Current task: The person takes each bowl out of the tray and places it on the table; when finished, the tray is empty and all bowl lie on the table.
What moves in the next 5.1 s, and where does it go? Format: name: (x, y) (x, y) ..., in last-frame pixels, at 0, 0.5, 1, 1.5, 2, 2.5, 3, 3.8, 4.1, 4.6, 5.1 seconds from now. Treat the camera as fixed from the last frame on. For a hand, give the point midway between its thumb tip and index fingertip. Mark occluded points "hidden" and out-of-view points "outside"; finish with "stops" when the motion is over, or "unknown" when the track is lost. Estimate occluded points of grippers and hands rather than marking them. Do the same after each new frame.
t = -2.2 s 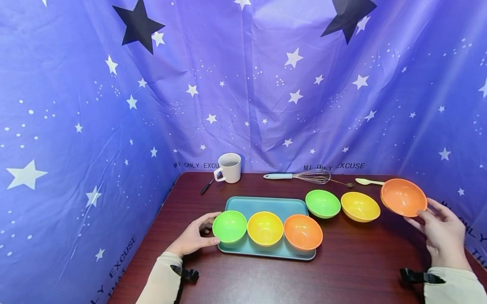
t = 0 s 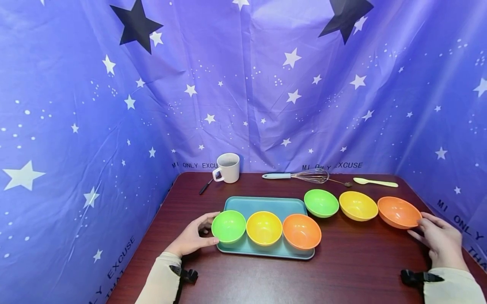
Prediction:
right hand: (425, 216) (426, 215) (435, 212) (435, 207) (413, 196) (379, 192) (352, 195) (321, 212) (315, 216) (310, 222) (309, 227)

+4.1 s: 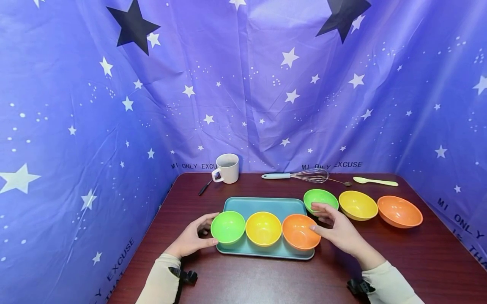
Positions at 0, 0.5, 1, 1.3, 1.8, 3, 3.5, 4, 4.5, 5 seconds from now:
orange plastic bowl: (301, 232) (301, 232) (301, 232) (302, 232) (302, 232) (303, 224) (311, 219) (325, 217) (333, 221) (333, 229)
right hand: (315, 216) (309, 222) (309, 227) (308, 231) (308, 233) (310, 225) (317, 220) (332, 216) (342, 221) (341, 229)

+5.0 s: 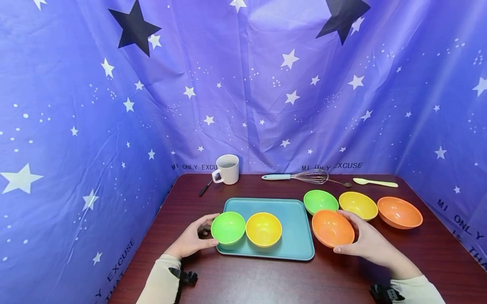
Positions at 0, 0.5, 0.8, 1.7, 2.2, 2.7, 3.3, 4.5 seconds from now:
right hand: (341, 229) (339, 233) (338, 234) (337, 235) (337, 235) (340, 222) (323, 209) (287, 216)

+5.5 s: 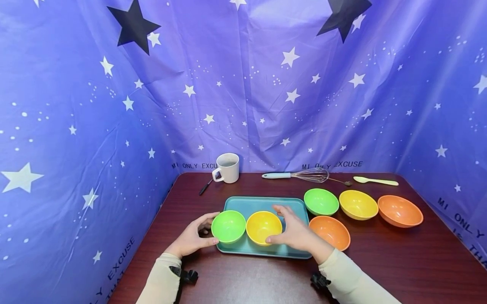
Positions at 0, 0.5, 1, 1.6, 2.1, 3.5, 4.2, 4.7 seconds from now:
yellow plastic bowl: (264, 228) (264, 229) (264, 228) (264, 228) (265, 228) (298, 208) (332, 206) (348, 210)
right hand: (272, 223) (271, 226) (271, 228) (271, 229) (271, 229) (306, 210) (341, 208) (358, 210)

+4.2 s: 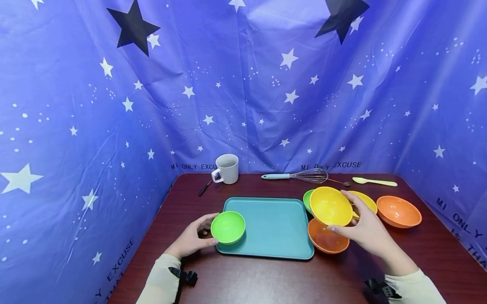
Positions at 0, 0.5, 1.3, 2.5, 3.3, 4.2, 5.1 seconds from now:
yellow plastic bowl: (331, 207) (347, 211) (374, 224) (374, 237) stops
right hand: (340, 208) (357, 211) (385, 224) (384, 238) (383, 238) (385, 228) (357, 204)

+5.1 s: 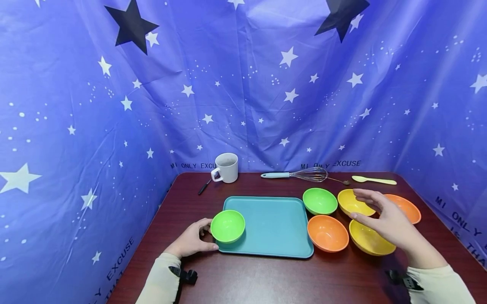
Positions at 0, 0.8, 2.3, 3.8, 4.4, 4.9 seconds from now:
right hand: (356, 203) (315, 202) (260, 213) (241, 217) stops

